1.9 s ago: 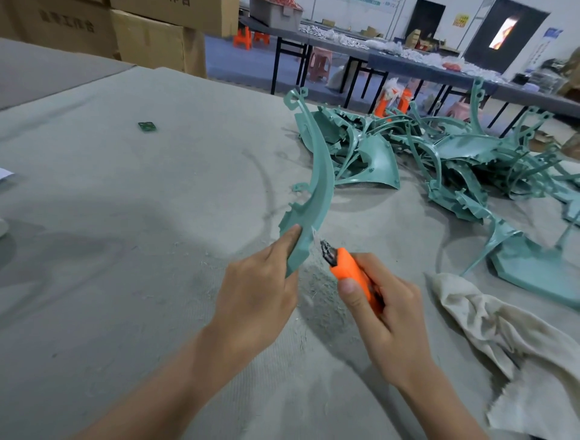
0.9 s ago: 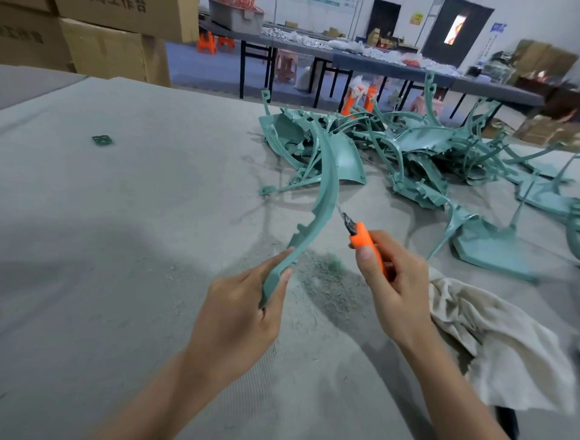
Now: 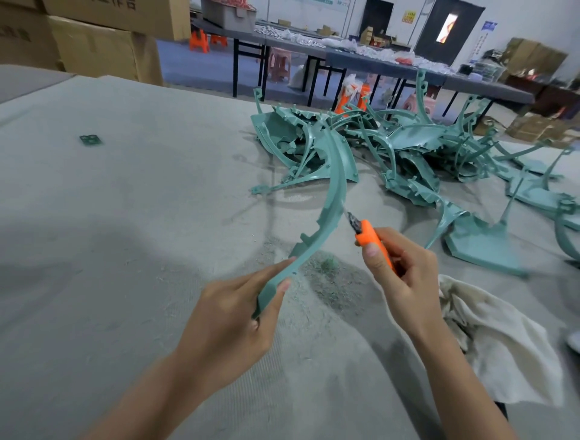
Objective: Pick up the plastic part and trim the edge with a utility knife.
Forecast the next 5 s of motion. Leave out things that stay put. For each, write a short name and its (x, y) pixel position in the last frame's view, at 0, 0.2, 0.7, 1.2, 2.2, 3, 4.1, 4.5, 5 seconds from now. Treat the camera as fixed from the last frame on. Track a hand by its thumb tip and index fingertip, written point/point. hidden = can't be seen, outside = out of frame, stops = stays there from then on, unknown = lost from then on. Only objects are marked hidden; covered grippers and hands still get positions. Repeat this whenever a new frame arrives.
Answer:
teal curved plastic part: (326, 225) (326, 226) (348, 234) (337, 250) (315, 244) (293, 220) (263, 212) (299, 232) (293, 226)
orange utility knife: (372, 243) (372, 239) (389, 232) (437, 234) (390, 248) (370, 259) (315, 275) (375, 235) (338, 275)
left hand: (288, 268)/(292, 269) (286, 269)/(294, 253) (301, 285)/(307, 267) (268, 297)/(313, 261) (253, 277)/(290, 242) (237, 268)/(265, 225) (228, 271)/(242, 224) (244, 276)/(275, 236) (248, 257)/(272, 233)
right hand: (370, 237)/(355, 246) (368, 233)/(354, 243) (389, 224)/(374, 238) (439, 200)/(403, 216) (354, 230)/(359, 243) (332, 258)/(320, 259) (302, 274)/(324, 303) (371, 222)/(360, 263) (287, 293)/(319, 304)

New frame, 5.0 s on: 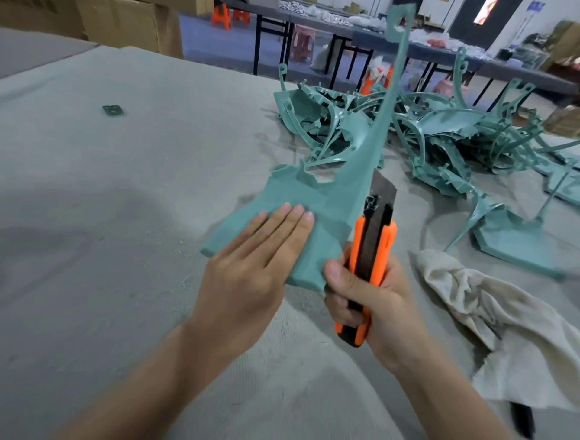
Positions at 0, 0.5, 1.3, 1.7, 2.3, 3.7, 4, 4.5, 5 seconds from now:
teal curved plastic part: (322, 204) (351, 239) (319, 177) (319, 190) (334, 203) (378, 253) (351, 227) (330, 264) (278, 227)
orange utility knife: (370, 259) (439, 239) (396, 233) (360, 248) (382, 232) (496, 230) (462, 226) (446, 187) (379, 209)
left hand: (272, 234)/(297, 211) (283, 258)/(324, 232) (279, 221)/(285, 200) (277, 234)/(288, 205) (289, 243)/(299, 218) (306, 254)/(323, 237) (296, 220)/(308, 169) (353, 228)/(327, 267) (283, 189)/(273, 254)
right hand: (313, 274)/(347, 288) (400, 216)/(407, 233) (401, 228)/(367, 245) (349, 247)/(353, 265) (371, 229)/(374, 255) (456, 198)/(441, 202) (423, 204)/(413, 207) (395, 166)/(388, 178) (386, 184)/(333, 215)

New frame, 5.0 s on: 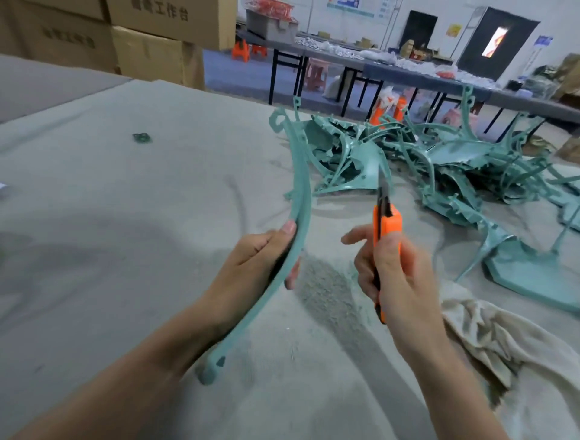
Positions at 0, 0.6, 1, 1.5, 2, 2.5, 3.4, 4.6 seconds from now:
teal curved plastic part: (292, 254) (291, 264) (283, 263) (299, 272) (310, 286) (342, 295) (359, 303) (265, 290)
orange utility knife: (387, 240) (348, 258) (346, 262) (363, 255) (382, 247) (407, 232) (421, 227) (335, 269)
left hand: (297, 218)/(286, 279) (300, 230)/(293, 293) (305, 229)/(286, 290) (311, 238)/(294, 301) (319, 250)/(305, 311) (339, 274)/(311, 332) (357, 303)/(309, 349) (308, 248)/(232, 267)
right hand: (392, 219)/(343, 243) (326, 257)/(348, 286) (322, 261)/(345, 289) (342, 250)/(362, 285) (363, 243)/(379, 281) (388, 222)/(404, 264) (412, 214)/(411, 260) (305, 274)/(349, 283)

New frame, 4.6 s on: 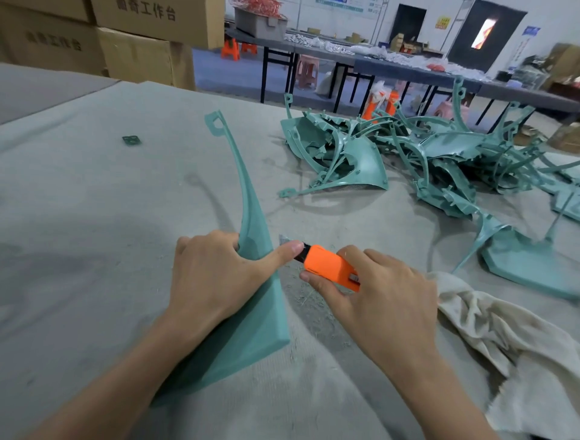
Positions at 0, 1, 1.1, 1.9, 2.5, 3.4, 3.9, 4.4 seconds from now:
teal curved plastic part: (261, 290) (275, 315) (279, 321) (275, 316) (280, 323) (324, 295) (327, 288) (344, 257)
orange utility knife: (332, 267) (362, 262) (351, 268) (397, 254) (387, 259) (441, 240) (450, 247) (482, 246)
left hand: (303, 246)/(227, 269) (330, 271)/(254, 288) (323, 275)/(258, 290) (315, 259)/(246, 285) (329, 271)/(253, 287) (295, 279)/(309, 278) (275, 239)/(294, 259) (274, 221)/(287, 239)
right hand: (302, 273)/(346, 280) (315, 258)/(309, 260) (311, 274)/(302, 276) (351, 258)/(353, 253) (342, 256)/(345, 266) (397, 229)/(396, 231) (411, 225)/(410, 224) (448, 214)/(442, 214)

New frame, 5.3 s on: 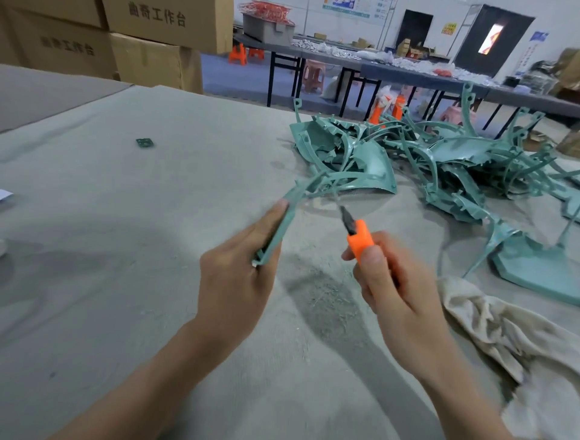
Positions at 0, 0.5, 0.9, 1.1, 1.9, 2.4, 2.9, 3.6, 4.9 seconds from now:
teal curved plastic part: (288, 210) (294, 201) (298, 208) (301, 211) (304, 219) (292, 215) (287, 214) (339, 250) (317, 231)
orange utility knife: (362, 245) (351, 261) (354, 266) (358, 262) (375, 244) (380, 245) (407, 247) (457, 244) (423, 249)
left hand: (273, 229)/(277, 208) (260, 235)/(279, 200) (260, 244)/(286, 208) (262, 254)/(292, 215) (269, 256)/(297, 221) (278, 234)/(278, 203) (271, 215)/(270, 216) (316, 266)/(332, 243) (325, 273)/(333, 264)
right hand: (370, 242)/(346, 266) (357, 262)/(350, 290) (349, 265)/(354, 295) (351, 260)/(357, 288) (367, 237)/(368, 255) (372, 238)/(372, 253) (356, 247)/(368, 232) (397, 234)/(402, 235) (375, 241)/(370, 255)

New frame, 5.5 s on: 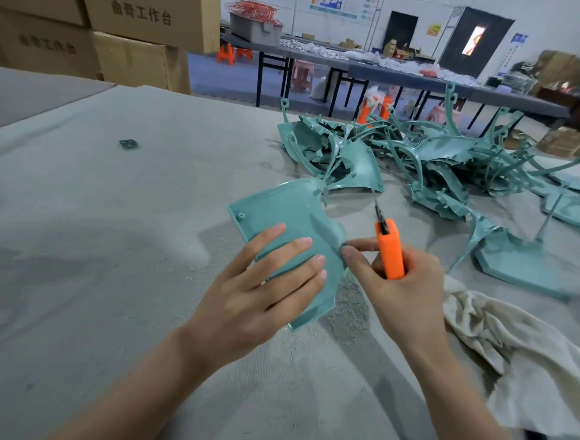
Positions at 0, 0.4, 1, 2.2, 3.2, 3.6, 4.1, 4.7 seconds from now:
teal curved plastic part: (295, 231) (298, 231) (325, 252) (338, 224) (268, 196) (268, 189) (283, 198) (273, 193)
orange utility knife: (390, 249) (432, 240) (400, 244) (426, 254) (331, 256) (301, 280) (314, 275) (296, 271)
left hand: (303, 267)/(313, 261) (300, 268)/(314, 260) (330, 299)/(337, 297) (289, 245)/(277, 194) (247, 225)/(253, 202) (264, 225)/(259, 190) (270, 240)/(276, 221) (264, 230)/(265, 231)
right hand: (344, 248)/(348, 253) (392, 229)/(385, 252) (359, 243)/(359, 218) (388, 236)/(390, 225) (326, 258)/(315, 259) (287, 282)/(292, 282) (297, 275)/(307, 285) (281, 269)/(292, 277)

